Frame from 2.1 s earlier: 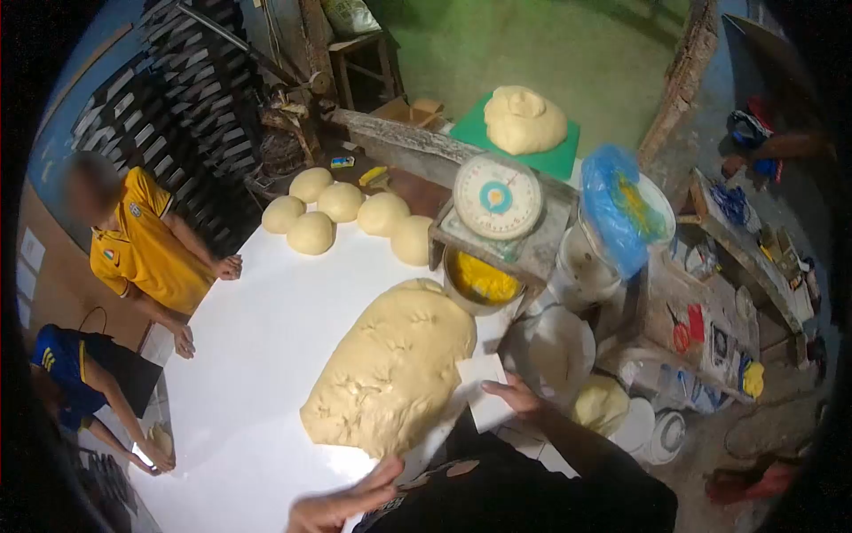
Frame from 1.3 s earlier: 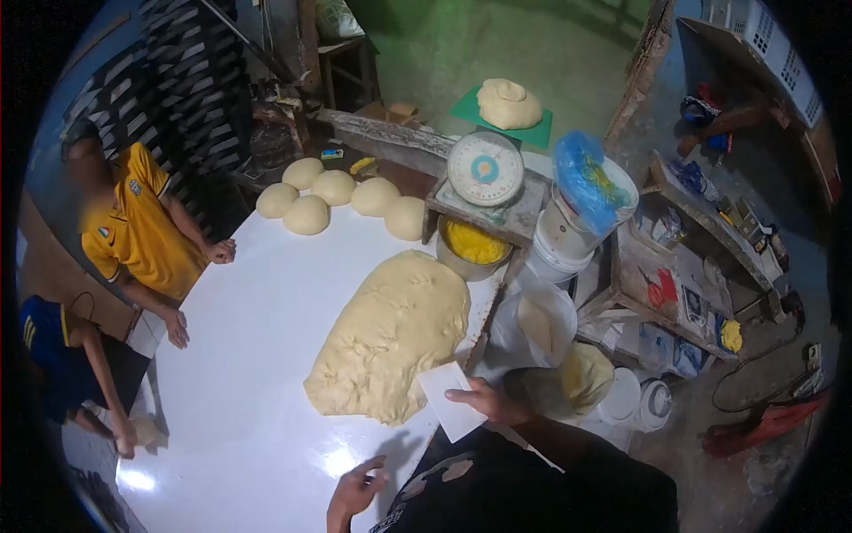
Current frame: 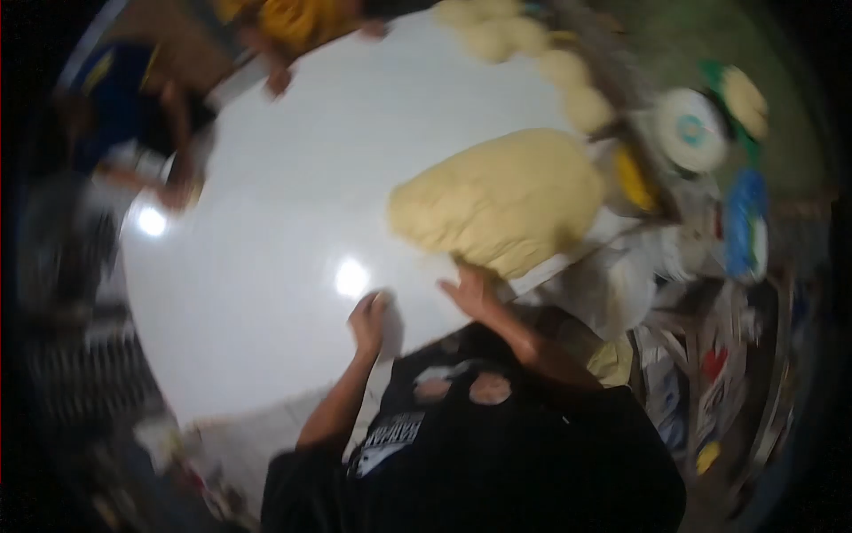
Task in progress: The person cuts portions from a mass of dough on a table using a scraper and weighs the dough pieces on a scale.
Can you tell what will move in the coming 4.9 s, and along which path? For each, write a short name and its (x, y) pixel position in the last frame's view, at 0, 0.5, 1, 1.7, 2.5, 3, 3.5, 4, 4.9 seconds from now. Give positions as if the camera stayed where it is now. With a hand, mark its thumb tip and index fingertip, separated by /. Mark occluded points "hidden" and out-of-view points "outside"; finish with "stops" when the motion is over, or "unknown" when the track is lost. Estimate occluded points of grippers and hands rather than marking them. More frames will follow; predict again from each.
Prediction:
white dough scraper: (548, 254) (597, 248) (613, 244) (624, 246) (765, 109) (565, 164) (441, 167) (461, 215) (422, 235)
pale dough portion: (745, 103) (745, 103) (745, 103) (745, 103) (741, 92) (403, 121) (307, 62) stops
pale dough portion: hidden hidden hidden hidden hidden hidden hidden (398, 228) (366, 243)
left hand: (381, 299)/(380, 295) (729, 101)/(728, 97) (704, 121)/(716, 92) (541, 202)/(546, 178) (735, 51)/(730, 68) (358, 98)/(393, 109) (436, 188)/(427, 173) (403, 211)/(380, 187) (351, 235)/(354, 225)
right hand: (437, 284)/(452, 269) (601, 243)/(595, 235) (616, 241)/(610, 235) (628, 243)/(623, 237) (762, 100)/(757, 95) (568, 160)/(557, 147) (440, 176)/(451, 170) (456, 213)/(469, 200) (411, 235)/(417, 236)

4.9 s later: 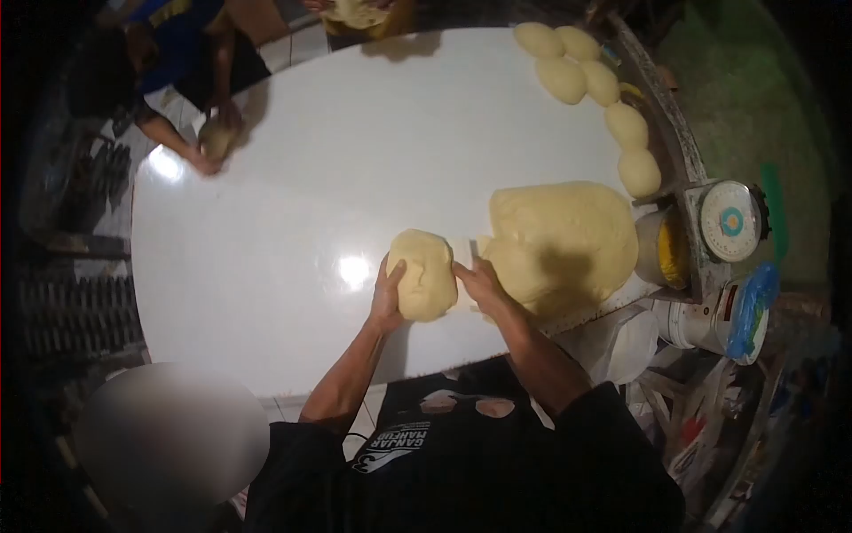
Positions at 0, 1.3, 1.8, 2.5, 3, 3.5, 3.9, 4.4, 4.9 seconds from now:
white dough scraper: (465, 266) (652, 317) (583, 356) (512, 305) (493, 303) (613, 324) (640, 329) (559, 347) (550, 357)
pale dough portion: (422, 274) (784, 210) stops
small dough scrap: hidden hidden hidden (478, 297) (439, 275) (819, 222) hidden hidden hidden
left hand: (403, 258)/(403, 245) (775, 246)/(785, 199) (440, 455)/(473, 415) (482, 305)/(469, 298) (432, 286)/(433, 276) (808, 226)/(817, 209) (780, 258)/(790, 244) (437, 340)/(435, 315) (441, 331)/(441, 310)
right hand: (455, 265)/(459, 265) (661, 312)/(648, 306) (591, 348)/(577, 343) (514, 304)/(522, 295) (487, 308)/(506, 284) (618, 319)/(608, 310) (646, 327)/(635, 322) (560, 344)/(558, 337) (550, 355)/(549, 342)

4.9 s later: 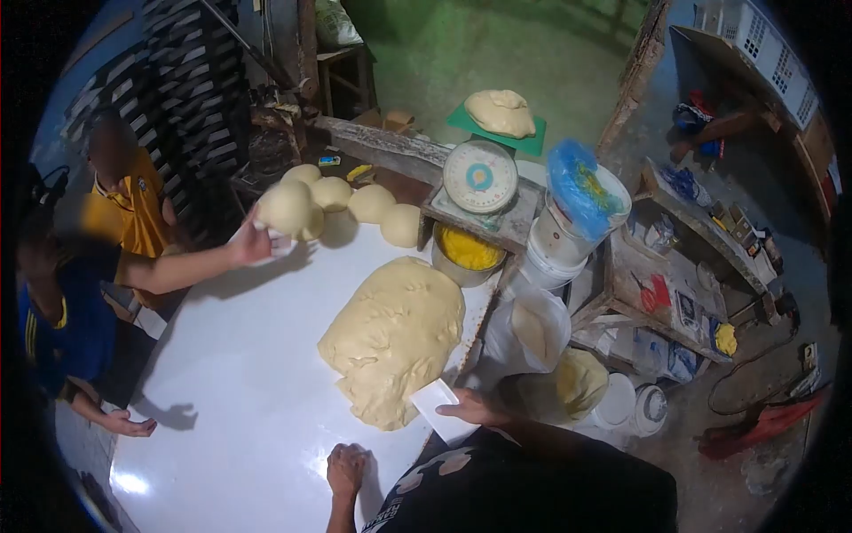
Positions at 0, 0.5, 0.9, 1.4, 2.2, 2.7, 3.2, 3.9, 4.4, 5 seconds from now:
white dough scraper: (443, 410) (460, 391) (458, 390) (450, 388) (352, 423) (448, 360) (482, 323) (513, 268) (531, 114) (427, 211)
pale dough portion: (501, 113) (501, 113) (501, 113) (501, 113) (501, 113) (501, 113) (501, 113) (501, 113) (501, 109) (339, 240)
left hand: (364, 461)/(350, 449) (360, 414)/(356, 410) (368, 432)/(365, 432) (353, 439)/(354, 448) (338, 444)/(339, 442) (429, 189)/(423, 174) (465, 184)/(454, 155) (427, 318)/(411, 284) (460, 97)/(460, 106) (310, 250)/(320, 229)
right hand: (438, 411)/(435, 402) (456, 388)/(450, 383) (454, 387)/(448, 382) (445, 388)/(445, 383) (346, 427)/(347, 408) (444, 357)/(441, 352) (479, 316)/(474, 320) (517, 263)/(520, 251) (527, 111)/(525, 112) (428, 204)/(411, 202)

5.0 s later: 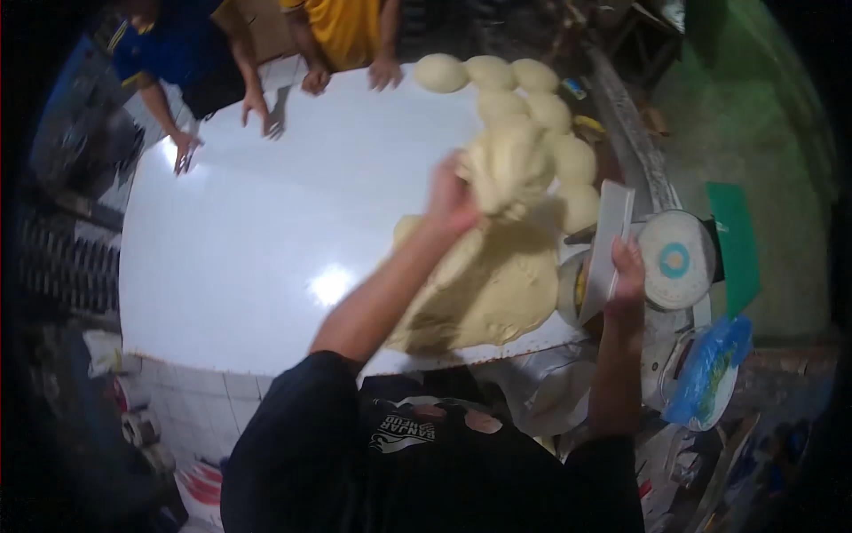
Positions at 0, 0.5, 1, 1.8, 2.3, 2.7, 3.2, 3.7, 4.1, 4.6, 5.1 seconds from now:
white dough scraper: (608, 248) (402, 263) (401, 263) (400, 313) (538, 308) (570, 342) (550, 357) (468, 384) (434, 341) (416, 321) (542, 338)
pale dough portion: (507, 167) (170, 174) stops
pale dough portion: hidden hidden (394, 328) (366, 330) (537, 200) (753, 243) (746, 241) stops
small dough scrap: hidden hidden hidden hidden hidden hidden hidden hidden (415, 338) (394, 319) (772, 227)
left hand: (467, 148)/(499, 139) (408, 281)/(386, 262) (360, 325)/(362, 323) (344, 336)/(327, 313) (517, 154)/(547, 173) (770, 201)/(755, 189) (554, 265)/(541, 274) (405, 370)/(396, 346) (398, 339)/(403, 332) (390, 320)/(391, 308) (775, 231)/(783, 201)
right hand: (616, 244)/(605, 220) (410, 272)/(415, 266) (395, 259)/(399, 253) (385, 318)/(394, 318) (549, 302)/(542, 293) (573, 347)/(569, 339) (559, 353)/(551, 345) (473, 381)/(476, 374) (434, 350)/(449, 337) (409, 326)/(433, 307) (546, 336)/(542, 327)

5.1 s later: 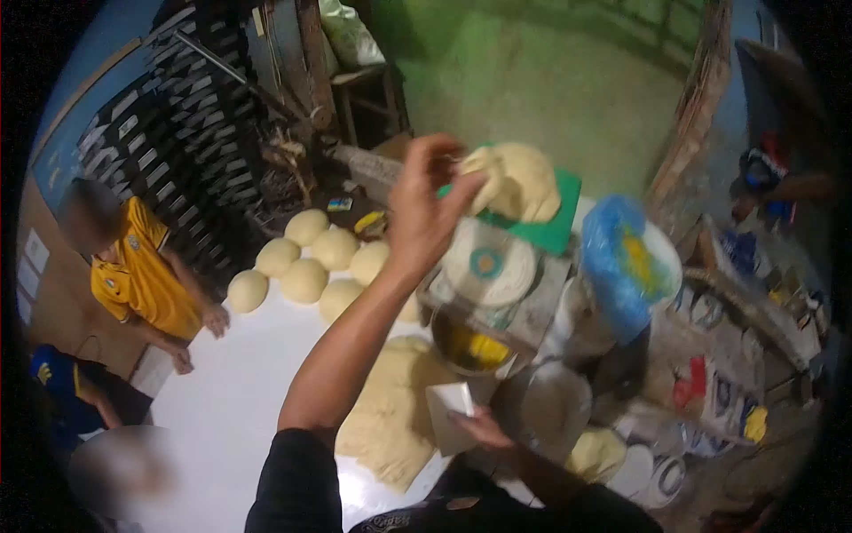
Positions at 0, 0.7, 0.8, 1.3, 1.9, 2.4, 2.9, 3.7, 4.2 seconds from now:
white dough scraper: (453, 417) (441, 477) (424, 491) (434, 493) (370, 475) (398, 472) (472, 427) (435, 482) (399, 469)
small dough scrap: (482, 173) (519, 162) (519, 162) hidden hidden hidden hidden hidden hidden
small dough scrap: hidden hidden hidden hidden (376, 484) (322, 425) (512, 157) (513, 168) hidden
left hand: (476, 180)/(456, 151) (357, 510)/(351, 503) outside/(347, 531) (372, 506)/(373, 513) (368, 490)/(371, 492) (318, 432)/(309, 419) (508, 157)/(497, 139) (378, 506)/(381, 513) (367, 483)/(374, 488)
right hand: (450, 415)/(448, 408) (438, 473)/(435, 466) (420, 488)/(418, 480) (430, 499)/(436, 492) (377, 482)/(383, 476) (390, 472)/(401, 463) (467, 425)/(468, 423) (433, 478)/(431, 471) (397, 478)/(408, 470)

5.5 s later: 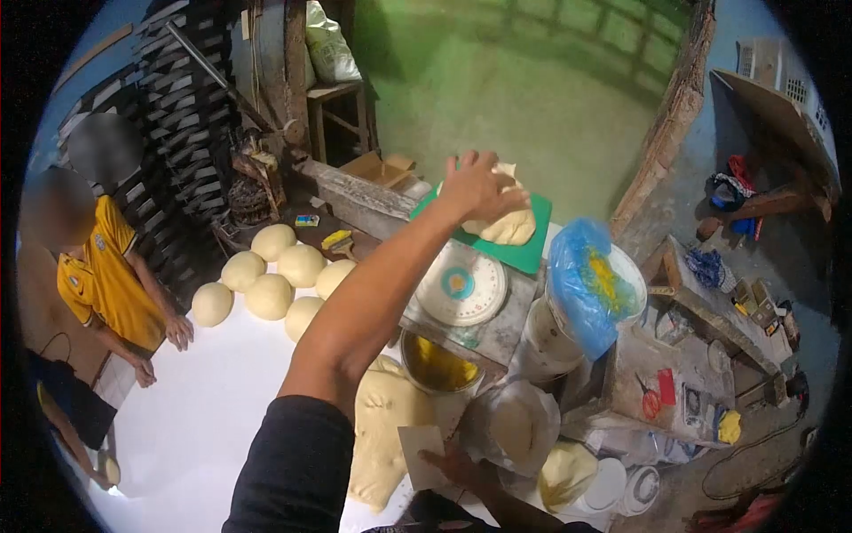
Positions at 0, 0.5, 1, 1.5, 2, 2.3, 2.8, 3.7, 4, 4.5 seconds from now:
white dough scraper: (425, 456) (413, 465) (422, 469) (431, 473) (357, 507) (354, 503) (425, 467) (398, 515) (404, 515) (566, 202)
small dough scrap: hidden hidden hidden hidden (359, 516) (309, 503) hidden hidden hidden hidden
left hand: (524, 206)/(511, 187) (300, 468)/(283, 442) (325, 476)/(324, 452) (381, 526)/(370, 526) (352, 521)/(351, 517) (307, 508)/(306, 500) (522, 230)/(517, 203) (349, 480)/(338, 458) (343, 464)/(346, 451) (417, 206)/(427, 193)
right hand: (421, 453)/(425, 447) (410, 467)/(413, 457) (327, 394)/(328, 390) (427, 473)/(437, 476) (362, 516)/(365, 501) (359, 512)/(363, 486) (423, 469)/(426, 463) (394, 516)/(394, 508) (402, 516)/(406, 505) (567, 193)/(570, 195)

